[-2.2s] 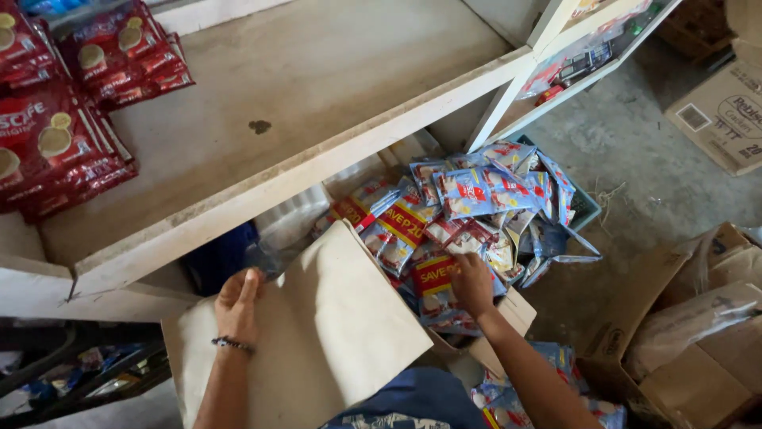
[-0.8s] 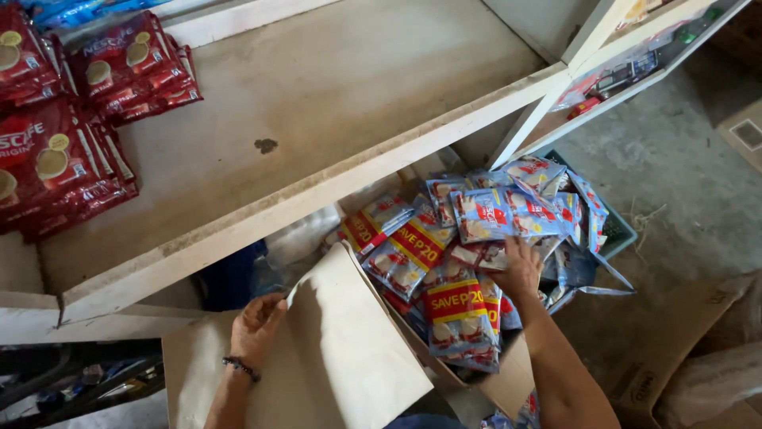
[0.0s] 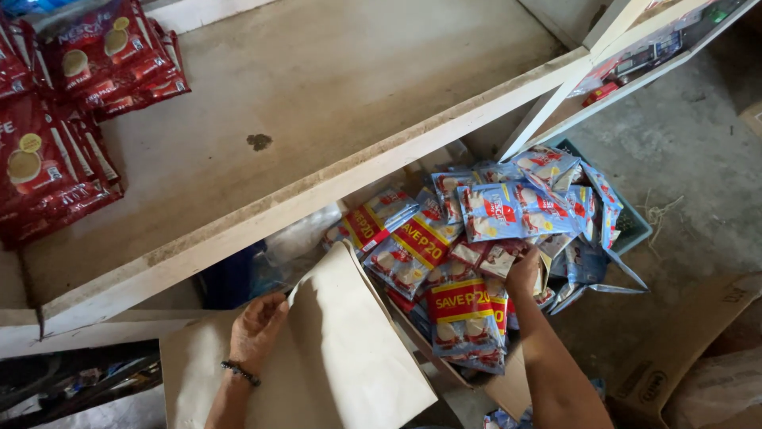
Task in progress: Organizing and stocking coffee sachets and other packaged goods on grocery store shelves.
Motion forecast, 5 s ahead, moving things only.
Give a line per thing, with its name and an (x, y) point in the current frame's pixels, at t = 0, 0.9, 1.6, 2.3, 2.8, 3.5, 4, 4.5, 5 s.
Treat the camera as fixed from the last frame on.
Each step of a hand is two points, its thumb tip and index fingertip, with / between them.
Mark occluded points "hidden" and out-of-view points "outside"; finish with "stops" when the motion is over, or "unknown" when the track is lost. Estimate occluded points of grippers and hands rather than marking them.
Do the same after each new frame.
red Nescafe sachet strip: (491, 256) (484, 254) (510, 253) (583, 247) (624, 254) (624, 314) (468, 276) (478, 284) (479, 290)
open cardboard box with pale flaps: (321, 352) (326, 348) (315, 365) (309, 379) (309, 393) (282, 426) (271, 420) (292, 412) (298, 413)
right hand: (515, 254)/(528, 243) (503, 250)/(505, 238) (535, 244)/(537, 242) (603, 251)/(603, 242) (672, 252)/(669, 237) (710, 273)/(702, 232) (527, 225)/(537, 213) (456, 312)/(475, 286) (436, 353)/(425, 327)

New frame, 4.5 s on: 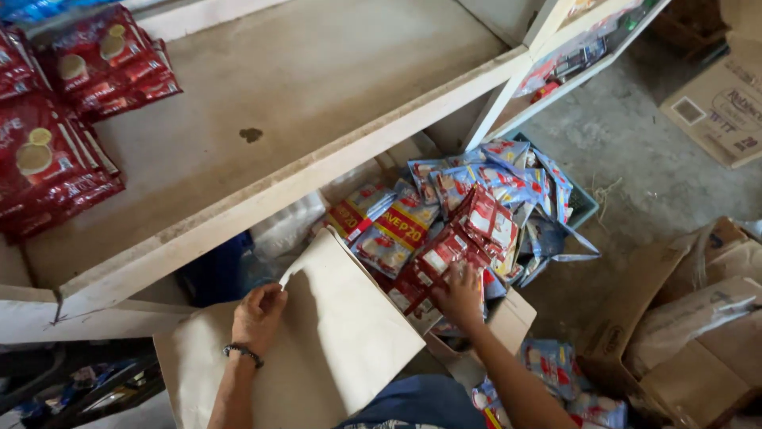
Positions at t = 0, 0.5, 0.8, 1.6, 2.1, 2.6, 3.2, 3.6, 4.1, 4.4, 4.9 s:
red Nescafe sachet strip: (455, 253) (455, 261) (451, 255) (552, 166) (585, 126) (485, 188) (448, 171) (452, 141) (425, 177) (448, 222) (626, 182)
open cardboard box with pale flaps: (313, 337) (317, 343) (316, 342) (313, 368) stops
left hand: (282, 298)/(278, 291) (284, 299)/(278, 294) (285, 298)/(278, 293) (306, 312)/(300, 301) (315, 276)/(312, 262) (429, 207)/(422, 129) (459, 79)/(459, 80) (471, 46)/(465, 52) (402, 95)/(406, 97) (381, 127)/(385, 128) (443, 254)/(450, 245)
right hand: (437, 288)/(452, 263) (422, 329)/(410, 305) (410, 316)/(404, 299) (629, 133)/(637, 122) outside (630, 47)/(637, 20) (493, 173)/(531, 138) (390, 250)/(481, 186) (450, 254)/(443, 251) (537, 265)/(526, 245) outside

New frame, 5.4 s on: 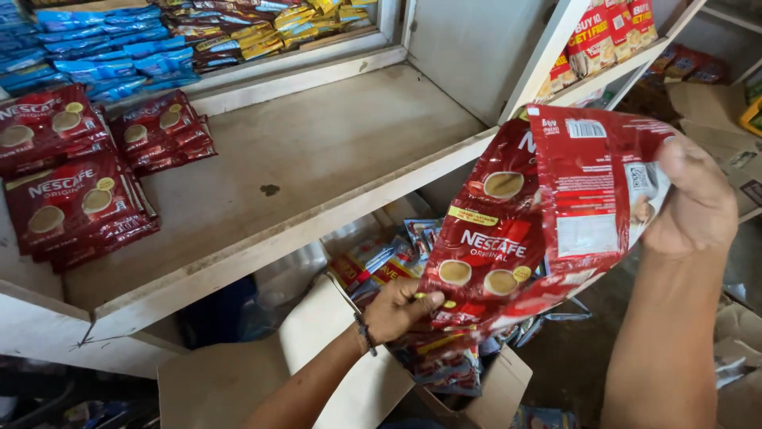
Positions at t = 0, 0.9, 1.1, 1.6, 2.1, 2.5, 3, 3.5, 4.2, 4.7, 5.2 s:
red Nescafe sachet strip: (542, 214) (459, 306) (463, 286) (517, 213) (509, 186) (456, 210) (486, 207) (472, 226) (456, 226) (496, 188) (492, 184)
left hand: (439, 302)/(443, 308) (425, 257)/(432, 261) (453, 247)/(455, 249) (535, 105)/(543, 92) (525, 67)/(538, 60) (473, 80)/(489, 80) (452, 211)/(448, 218) (437, 129)/(448, 131) (437, 128)/(450, 125) (497, 81)/(465, 42) (492, 116)/(494, 113)
right hand: (670, 155)/(631, 133) (554, 255)/(518, 244) (540, 285)/(519, 241) (667, 93)/(662, 84) (735, 64)/(670, 25) (644, 110)/(607, 61) (610, 125)/(602, 92) (552, 142)/(559, 125) (542, 167)/(529, 135) (653, 5)/outside (635, 18)/(615, 27)

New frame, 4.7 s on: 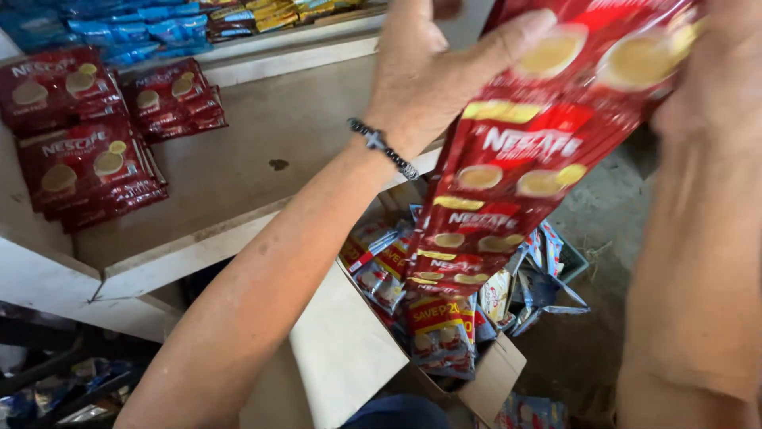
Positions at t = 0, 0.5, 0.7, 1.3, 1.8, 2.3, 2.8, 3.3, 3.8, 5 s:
red Nescafe sachet strip: (512, 161) (508, 157) (502, 175) (489, 186) (443, 195) (402, 199) (416, 197) (445, 191) (454, 168) (490, 165)
left hand: (527, 36)/outside (515, 82)/(515, 83) (521, 109)/(511, 109) (511, 114)/(498, 130) (391, 82)/(424, 107) (383, 176)/(373, 157) (332, 220)/(340, 219) (302, 284)/(297, 288) (307, 299)/(292, 299) (450, 186)/(452, 190)
right hand: outside outside (649, 17)/(621, 31) (574, 134)/(552, 128) (481, 158)/(497, 126) (441, 157)/(448, 139) (460, 165)/(471, 136) (501, 158)/(514, 129) (507, 133)/(523, 114) (549, 123)/(565, 105)

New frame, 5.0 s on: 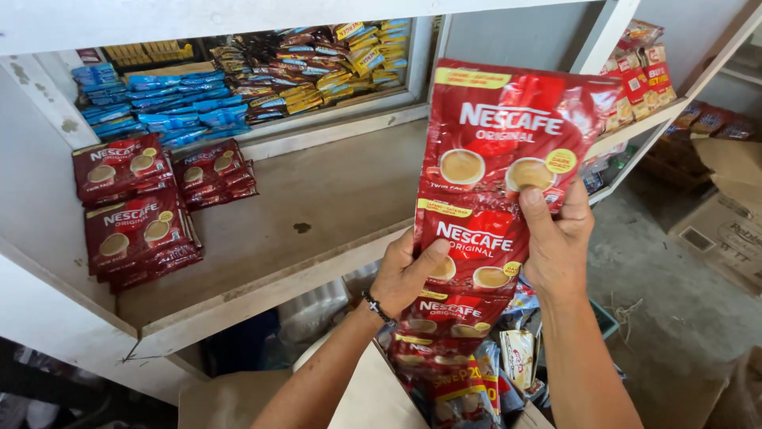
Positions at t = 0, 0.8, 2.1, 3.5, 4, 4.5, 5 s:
red Nescafe sachet strip: (479, 226) (472, 233) (492, 208) (494, 246) (483, 241) (487, 239) (482, 222)
left hand: (444, 246)/(447, 249) (447, 276)/(447, 252) (451, 306)/(450, 308) (453, 355)/(457, 338) (440, 391)/(448, 366) (440, 363)/(455, 358) (377, 276)/(428, 274)
right hand: (525, 191)/(539, 174) (521, 201)/(530, 176) (552, 145)/(562, 128) (597, 124)/(603, 129) (582, 111)/(589, 97) (593, 88)/(585, 76) (580, 137)/(565, 126)

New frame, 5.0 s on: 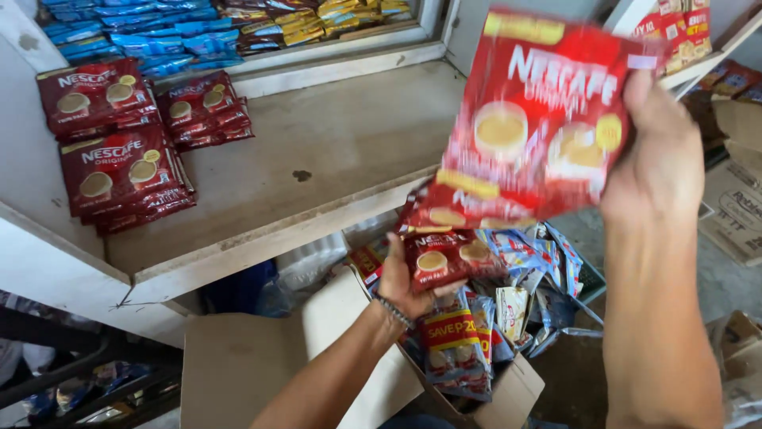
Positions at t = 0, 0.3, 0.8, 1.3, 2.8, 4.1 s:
red Nescafe sachet strip: (506, 179) (518, 232) (532, 229) (458, 265) (426, 304) (396, 295)
left hand: (386, 232)/(438, 232) (413, 218)/(423, 224) (424, 276)/(431, 271) (408, 309)/(426, 272) (372, 371)/(395, 332) (352, 311)/(353, 266)
right hand: (641, 82)/(621, 70) (628, 209)/(599, 159) (620, 197)/(619, 131) (503, 199)/(499, 180) (464, 197)/(458, 200) (426, 275)/(432, 222)

